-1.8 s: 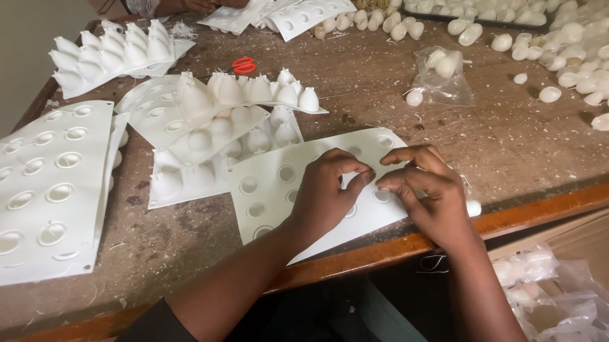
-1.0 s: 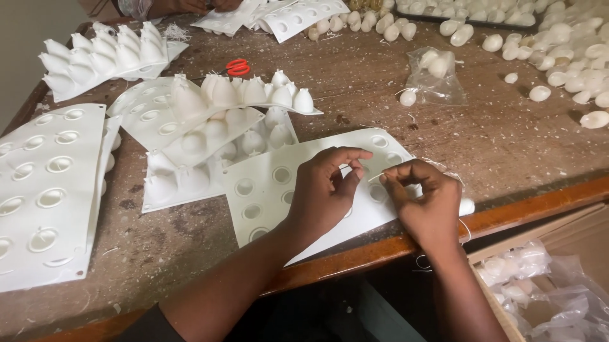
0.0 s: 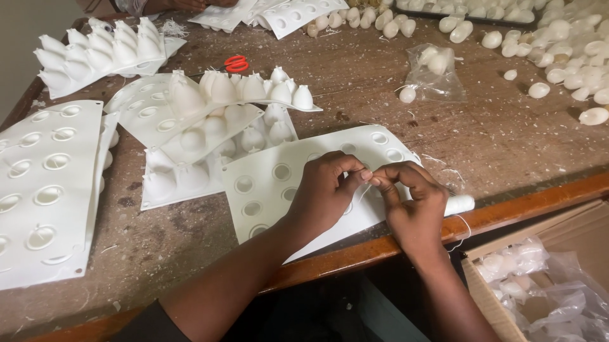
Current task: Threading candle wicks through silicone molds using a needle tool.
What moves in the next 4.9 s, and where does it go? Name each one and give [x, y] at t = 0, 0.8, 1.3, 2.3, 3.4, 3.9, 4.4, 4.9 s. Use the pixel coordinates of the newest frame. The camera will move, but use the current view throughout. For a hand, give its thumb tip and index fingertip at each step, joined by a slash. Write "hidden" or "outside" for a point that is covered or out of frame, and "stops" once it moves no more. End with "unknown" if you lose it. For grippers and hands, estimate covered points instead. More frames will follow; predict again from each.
long metal needle: hidden [359, 154] [362, 159] [363, 160] [364, 168] [364, 185] [353, 191] [356, 195]
short white wick string: [366, 187] [371, 153] [369, 155] [369, 157] [369, 163] [369, 159] [362, 161] [359, 160]
left hand: [369, 175]/[365, 177] [360, 168]/[360, 164] [364, 173]/[361, 169] [367, 169]/[362, 169] [373, 170]/[360, 165] [365, 164]/[368, 155] [360, 175]/[357, 158] [361, 162]/[354, 157]
right hand: [378, 178]/[376, 175] [378, 156]/[373, 152] [376, 156]/[369, 152] [375, 155]/[369, 149] [373, 156]/[370, 160] [368, 160]/[365, 164] [364, 164]/[356, 163] [360, 168]/[352, 171]

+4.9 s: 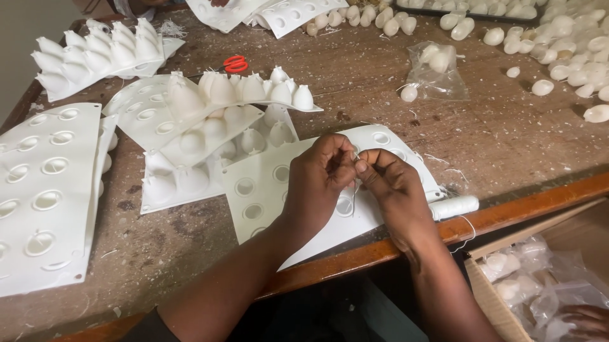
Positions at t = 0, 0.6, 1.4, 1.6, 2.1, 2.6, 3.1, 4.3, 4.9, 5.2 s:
white silicone egg mold: [317, 189] [317, 189] [317, 189] [317, 189] [317, 189] [317, 189] [317, 189] [349, 172] stops
long metal needle: [355, 193] [364, 195] [362, 195] [364, 197] [368, 198] [366, 208] [346, 223] [290, 221] [284, 219] [284, 215]
short white wick string: [357, 158] [366, 172] [357, 158] [360, 156] [356, 179] [366, 170] [349, 185] [306, 285] [301, 281] [302, 277]
left hand: [359, 160]/[352, 155] [360, 158]/[364, 156] [346, 144]/[348, 144] [362, 157]/[360, 141] [362, 162]/[356, 171] [364, 166]/[364, 178] [350, 180]/[344, 193] [265, 162]/[282, 176] [264, 158]/[284, 169] [261, 157]/[280, 161]
right hand: [359, 166]/[350, 169] [366, 166]/[358, 165] [360, 171]/[357, 174] [363, 170]/[359, 171] [362, 187]/[359, 185] [375, 171]/[376, 164] [356, 186]/[352, 192] [297, 257]/[291, 239] [290, 254]/[283, 238] [295, 248]/[285, 232]

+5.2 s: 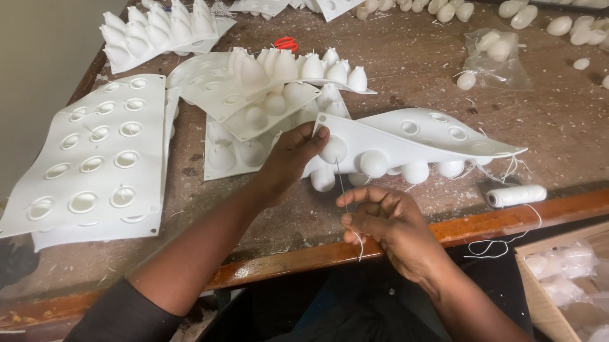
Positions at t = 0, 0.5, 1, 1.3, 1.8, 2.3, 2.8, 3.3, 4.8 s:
white silicone egg mold: [404, 147] [412, 151] [414, 148] [409, 149] [404, 155] [403, 157] [396, 157] [395, 157] [389, 168]
long metal needle: [343, 187] [351, 184] [357, 172] [350, 139] [356, 145] [370, 142] [382, 137] [435, 110] [482, 188]
short white wick string: [360, 245] [365, 237] [350, 202] [349, 202] [345, 205] [361, 158] [369, 157] [402, 129] hidden
left hand: [325, 131]/[339, 137] [341, 150]/[342, 141] [349, 184]/[356, 157] [348, 179]/[356, 154] [343, 173]/[360, 157] [341, 183]/[360, 170] [341, 191]/[360, 178] [339, 198]/[355, 187] [350, 184]/[352, 176]
right hand: [352, 219]/[343, 204] [357, 205]/[348, 190] [356, 174]/[350, 172] [364, 203]/[368, 205] [367, 155]/[363, 149] [373, 127]/[369, 136] [388, 117]/[381, 126] [448, 97]/[440, 104] [478, 188]/[479, 183]

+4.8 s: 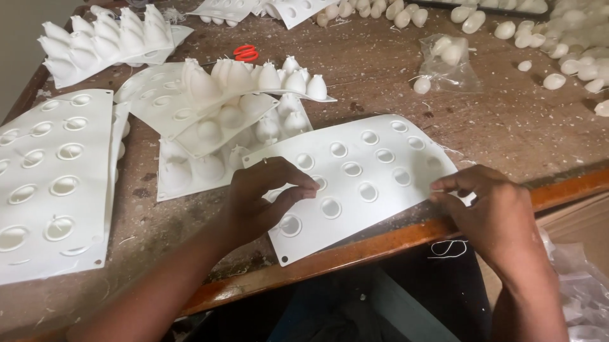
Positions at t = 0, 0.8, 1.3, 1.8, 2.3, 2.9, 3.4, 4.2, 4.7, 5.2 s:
long metal needle: [438, 191] [414, 190] [380, 170] [369, 174] [366, 173] [364, 167] [360, 181] [381, 173] stops
short white wick string: hidden [408, 198] [398, 190] [397, 182] [396, 172] [394, 175] [398, 180] [391, 165] stops
left hand: [308, 195]/[309, 187] [403, 203]/[402, 183] [389, 180]/[384, 182] [389, 180]/[385, 182] [391, 173]/[391, 175] [390, 178]/[390, 175] [388, 184]/[388, 181] [386, 177]/[396, 188] [390, 177]/[397, 181] [381, 181]/[396, 179]
right hand: [434, 191]/[435, 186] [415, 195]/[413, 189] [405, 195]/[404, 191] [485, 151]/[481, 146] [397, 179]/[401, 174] [401, 183]/[398, 176] [406, 181]/[403, 175] [398, 169]/[396, 167] stops

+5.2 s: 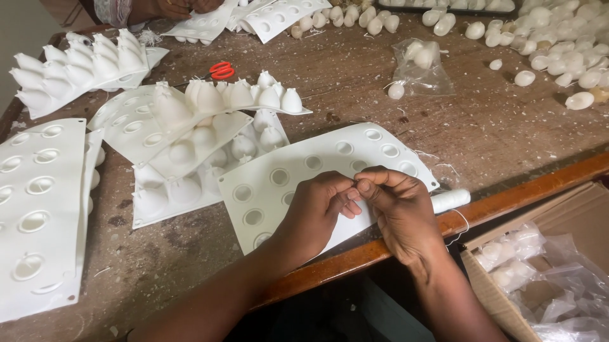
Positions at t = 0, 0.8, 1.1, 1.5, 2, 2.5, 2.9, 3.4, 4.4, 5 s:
long metal needle: [351, 185] [356, 183] [354, 188] [352, 195] [350, 204] [348, 215] [351, 216] [360, 197] [362, 221] [345, 193]
short white wick string: [357, 181] [360, 181] [360, 181] [361, 181] [363, 180] [363, 183] [364, 185] [375, 177] [353, 179] [342, 187]
left hand: [348, 194]/[363, 192] [351, 196]/[364, 194] [355, 196]/[364, 194] [358, 197]/[363, 199] [357, 186]/[361, 174] [359, 205]/[353, 185] [356, 180]/[354, 165] [354, 178]/[354, 180] [346, 179]/[348, 186] [332, 191]/[334, 189]
right hand: [364, 184]/[361, 179] [369, 179]/[362, 174] [367, 179]/[361, 175] [366, 178]/[363, 181] [366, 179]/[359, 178] [359, 191]/[354, 192] [358, 194]/[356, 189] [368, 183]/[365, 178] [363, 185]/[360, 180] [354, 196]/[356, 193]

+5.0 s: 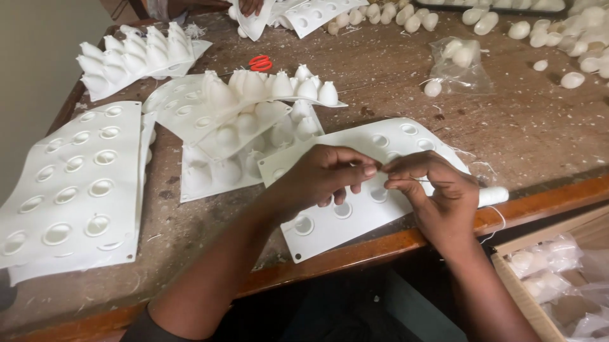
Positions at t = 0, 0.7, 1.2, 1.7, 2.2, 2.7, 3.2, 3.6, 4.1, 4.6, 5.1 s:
white silicone egg mold: [360, 179] [382, 165] [392, 144] [392, 145] [395, 152] [394, 153] [393, 158] [390, 167] stops
long metal needle: [383, 176] [356, 208] [335, 197] [334, 196] [337, 199] [337, 193] [337, 189] [336, 186] stops
short white wick string: [382, 169] [369, 268] [360, 255] [358, 251] [363, 253] [342, 229] [332, 214] hidden hidden hidden hidden
left hand: [370, 173]/[372, 173] [315, 210]/[311, 199] [311, 143]/[328, 156] [311, 144]/[331, 159] [324, 155]/[322, 157] [324, 166]/[326, 157] [329, 185]/[336, 163] [323, 193]/[341, 184] [316, 202]/[331, 203] [315, 212]/[326, 209] [314, 214]/[327, 209]
right hand: [391, 179]/[394, 177] [366, 243]/[357, 220] [341, 228]/[337, 211] [338, 225]/[331, 207] [344, 224]/[335, 207] [332, 200]/[331, 188] [348, 231]/[356, 221] [355, 171]/[355, 156] [342, 175]/[341, 174] [342, 178]/[340, 175] [338, 185]/[335, 180]

